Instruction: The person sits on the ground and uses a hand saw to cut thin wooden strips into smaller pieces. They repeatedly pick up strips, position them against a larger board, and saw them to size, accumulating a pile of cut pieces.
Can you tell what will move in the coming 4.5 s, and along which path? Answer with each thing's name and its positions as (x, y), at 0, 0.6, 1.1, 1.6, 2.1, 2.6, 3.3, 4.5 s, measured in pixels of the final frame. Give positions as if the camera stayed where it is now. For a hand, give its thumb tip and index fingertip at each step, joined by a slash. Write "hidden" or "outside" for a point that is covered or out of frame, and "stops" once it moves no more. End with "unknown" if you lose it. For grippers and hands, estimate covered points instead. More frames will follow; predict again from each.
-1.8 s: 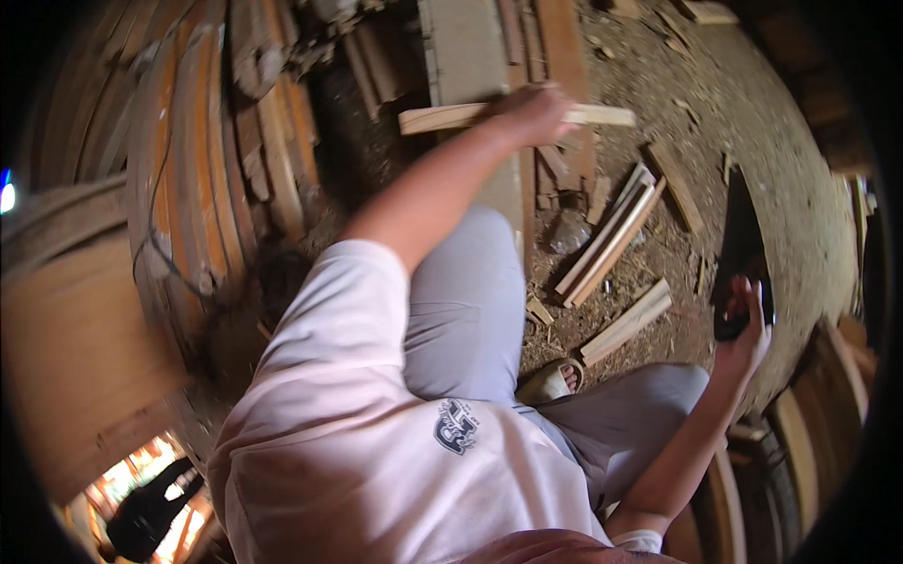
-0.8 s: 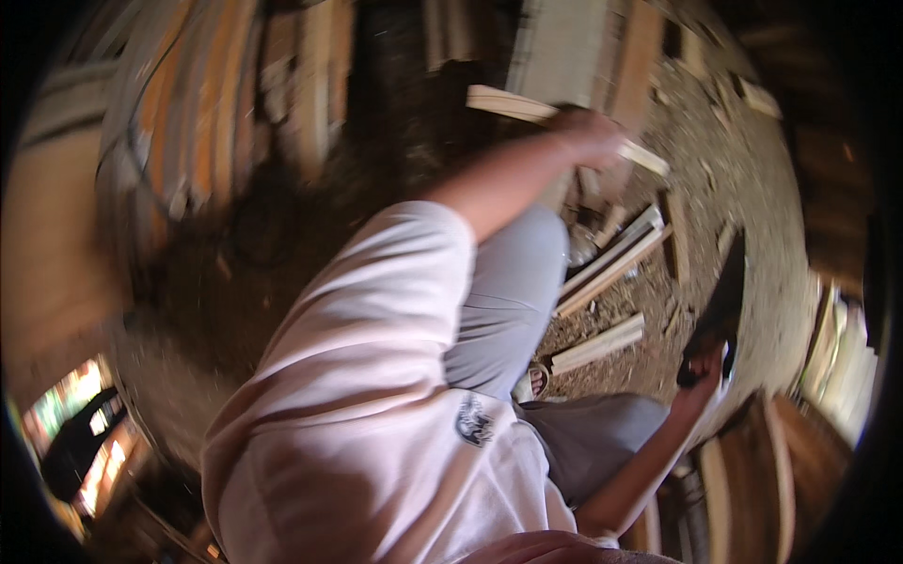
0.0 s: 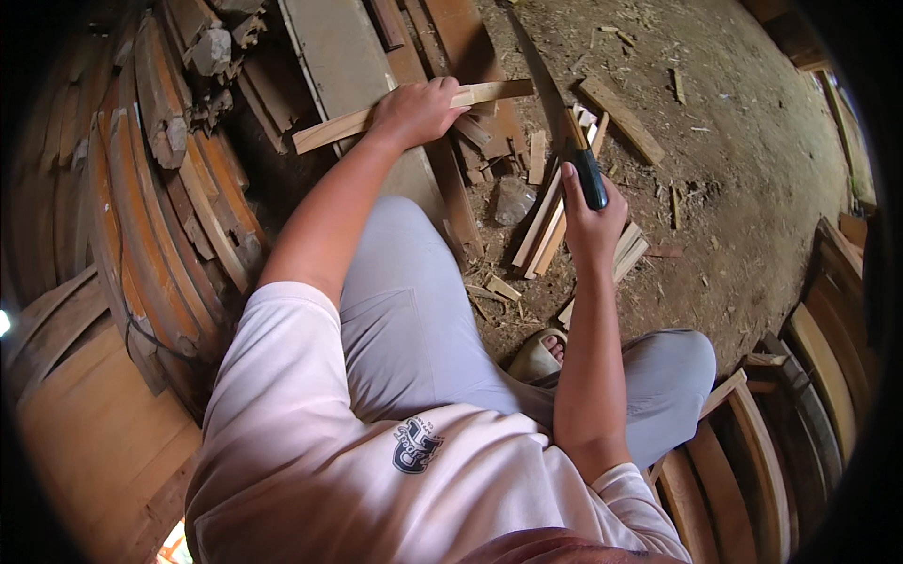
hand saw with dark handle: (559, 110) (568, 120) (564, 127) (559, 126) (567, 113) (507, 97) (497, 112) (500, 103)
pale wooden strip: (416, 107) (424, 97) (433, 87) (435, 87) (424, 102) (409, 109) stops
left hand: (463, 108)/(448, 93) (485, 108)/(470, 95) (482, 96)/(480, 89) (479, 95)/(477, 89) (472, 104)/(468, 98) (456, 103)/(444, 89) (456, 103)/(434, 96) (453, 100)/(448, 95)
right hand: (567, 165)/(573, 187) (607, 168)/(612, 201) (618, 163)/(623, 198) (617, 163)/(623, 194) (599, 180)/(599, 174) (515, 183)/(514, 182) (511, 210)/(509, 210) (513, 196)/(515, 200)

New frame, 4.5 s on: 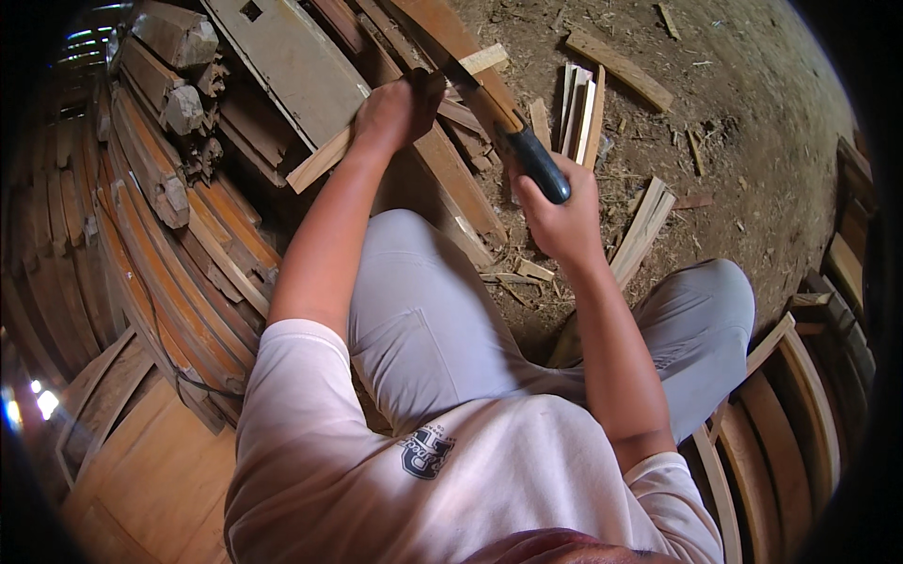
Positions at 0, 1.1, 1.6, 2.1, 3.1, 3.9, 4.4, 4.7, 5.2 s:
hand saw with dark handle: (480, 87) (490, 124) (463, 58) (500, 122) (548, 208) (701, 87) (743, 123) (736, 117) (697, 88)
pale wooden strip: (395, 110) (402, 120) (403, 117) (399, 113) (399, 112) (397, 91) (431, 129) (431, 129) (369, 130)
left hand: (437, 91)/(431, 88) (435, 103)/(428, 94) (448, 102)/(449, 93) (436, 96)/(430, 90) (441, 96)/(418, 89) (415, 86)/(398, 65) (672, 205)/(660, 180) (576, 119)/(554, 81) (399, 105)/(398, 92)
right hand: (519, 184)/(522, 187) (531, 216)/(532, 216) (484, 133)/(492, 137) (542, 221)/(542, 220) (592, 327)/(593, 321) (709, 137)/(703, 156) (748, 147)/(734, 161) (739, 150)/(737, 164) (725, 160)/(721, 173)

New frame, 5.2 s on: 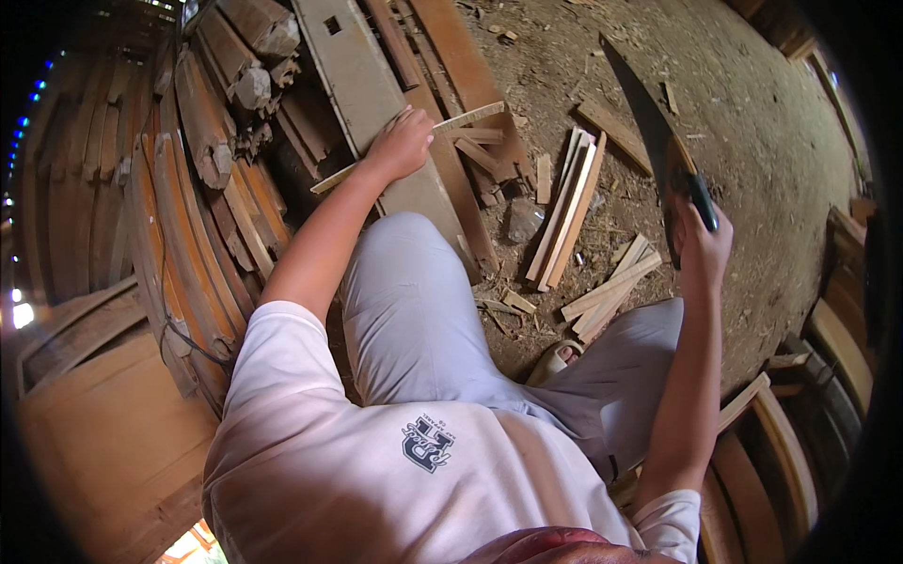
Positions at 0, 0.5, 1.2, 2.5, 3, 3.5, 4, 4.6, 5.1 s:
hand saw with dark handle: (663, 141) (502, 176) (479, 169) (472, 182) (479, 196) (476, 179) (479, 190) (494, 224) (489, 214)
pale wooden strip: (408, 141) (378, 154) (380, 155) (393, 155) (393, 155) (388, 151) (393, 150) stops
left hand: (430, 137)/(431, 126) (432, 133)/(431, 129) (430, 135)/(433, 135) (423, 146)/(427, 135) (417, 138)/(417, 137) (433, 139)/(435, 141) (435, 141)/(436, 144) (426, 140)/(422, 140) (425, 143)/(422, 143)
right hand: (684, 198)/(681, 211) (539, 284)/(540, 285) (507, 257)/(509, 257) (505, 267)/(507, 265) (514, 279)/(514, 276) (507, 268)/(507, 264) (502, 281)/(504, 276) (517, 307)/(520, 305) (512, 298)/(515, 294)

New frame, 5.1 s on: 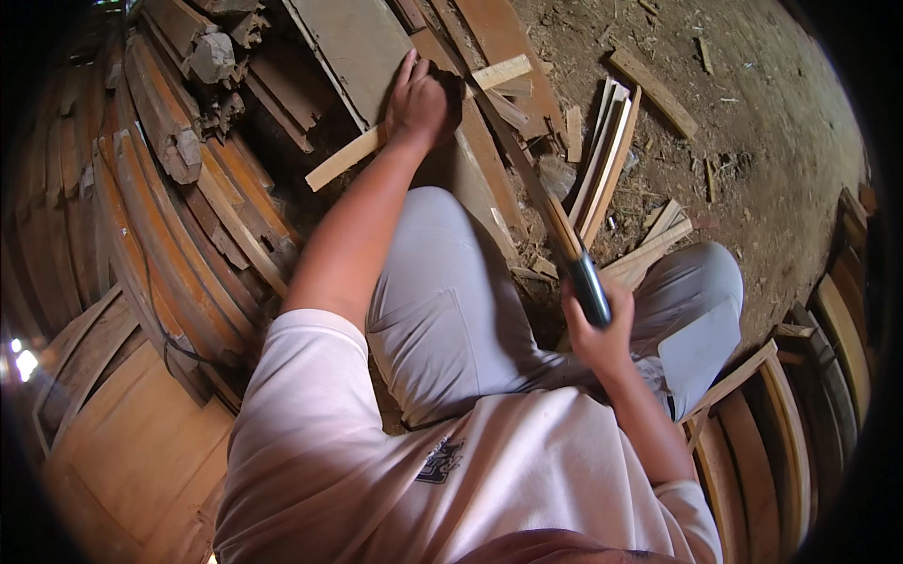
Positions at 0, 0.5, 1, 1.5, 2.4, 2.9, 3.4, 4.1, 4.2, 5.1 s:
hand saw with dark handle: (539, 195) (529, 163) (523, 161) (533, 174) (524, 217) (536, 203) (532, 174) (543, 192) (521, 149) (519, 140)
left hand: (438, 93)/(433, 93) (453, 88)/(451, 89) (436, 88)/(434, 86) (457, 86)/(452, 88) (448, 86)/(444, 92) (451, 88)/(448, 93) (447, 92)/(442, 97) (440, 80)/(439, 84) (442, 81)/(441, 87) (460, 94)/(452, 99)
right hand: (568, 295)/(571, 290) (562, 274)/(565, 269) (553, 267)/(557, 266) (562, 280)/(565, 277) (537, 317)/(539, 313) (557, 317)/(559, 311) (558, 289)/(561, 284) (566, 300)/(569, 296) (552, 265)/(555, 262) (551, 244)/(552, 243)

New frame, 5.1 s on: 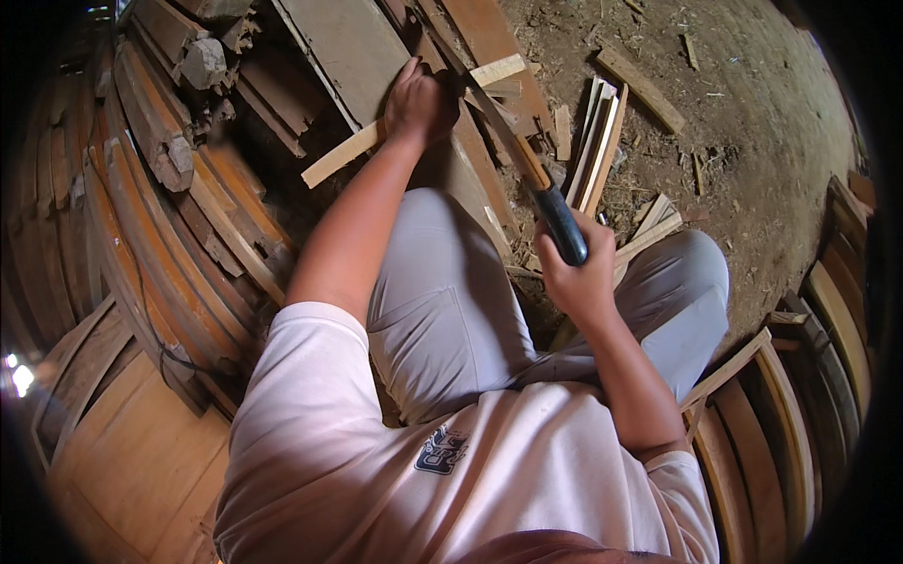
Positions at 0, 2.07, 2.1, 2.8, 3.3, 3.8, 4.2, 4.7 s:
hand saw with dark handle: (508, 138) (537, 204) (541, 210) (502, 122) (506, 143) (528, 172) (519, 137) (514, 152)
left hand: (446, 95)/(439, 101) (437, 89)/(431, 94) (437, 90)/(432, 94) (448, 89)/(450, 90) (431, 93)/(429, 93) (429, 86)/(428, 94) (446, 88)/(446, 91) (435, 94)/(430, 96)
right hand: (544, 239)/(545, 238) (563, 310)/(565, 303) (567, 319)/(569, 312) (529, 220)/(532, 217) (533, 244)/(539, 240) (557, 282)/(562, 278) (545, 233)/(549, 232) (546, 257)/(548, 254)

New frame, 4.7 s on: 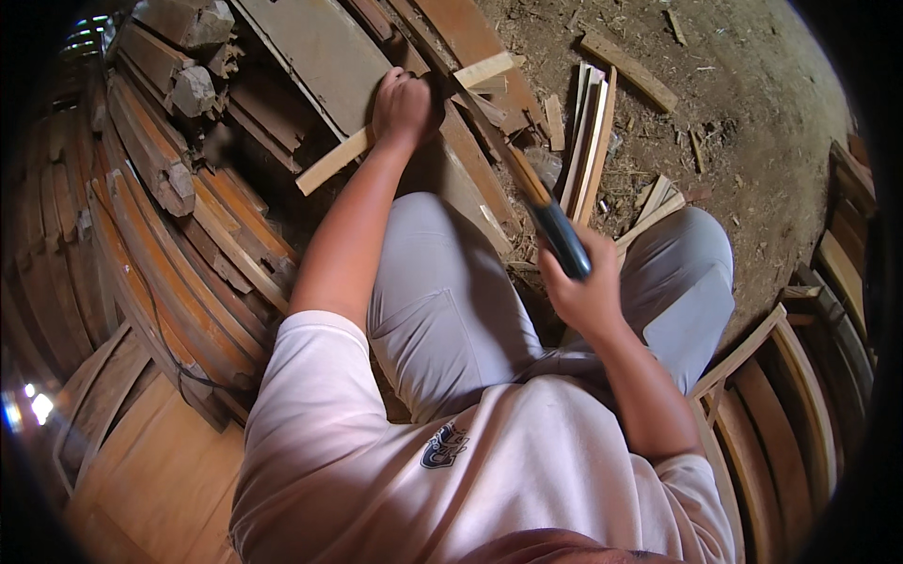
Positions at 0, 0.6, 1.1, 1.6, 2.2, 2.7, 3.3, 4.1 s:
hand saw with dark handle: (504, 148) (550, 101) (720, 75) (748, 118) (770, 128) (771, 114) (659, 62) (602, 94)
pale wooden strip: (402, 116) (372, 136) (361, 127) (542, 144) (517, 179) (501, 202) stops
long thin wooden strip: (602, 147) (602, 147) (602, 147) (602, 147) (602, 147) (587, 142) (561, 104) (513, 77)
left hand: (425, 97)/(421, 100) (439, 79)/(429, 89) (425, 74)/(415, 79) (601, 70)/(562, 60) (586, 152)/(572, 141) (601, 128)/(578, 129) (556, 29)/(551, 54) (443, 3)/(463, 30)
right hand: (544, 251)/(546, 248) (587, 209)/(590, 204) (708, 121)/(708, 131) (737, 127)/(731, 139) (756, 149)/(746, 164) (754, 143)/(746, 155) (655, 139)/(666, 149) (611, 154)/(630, 148)

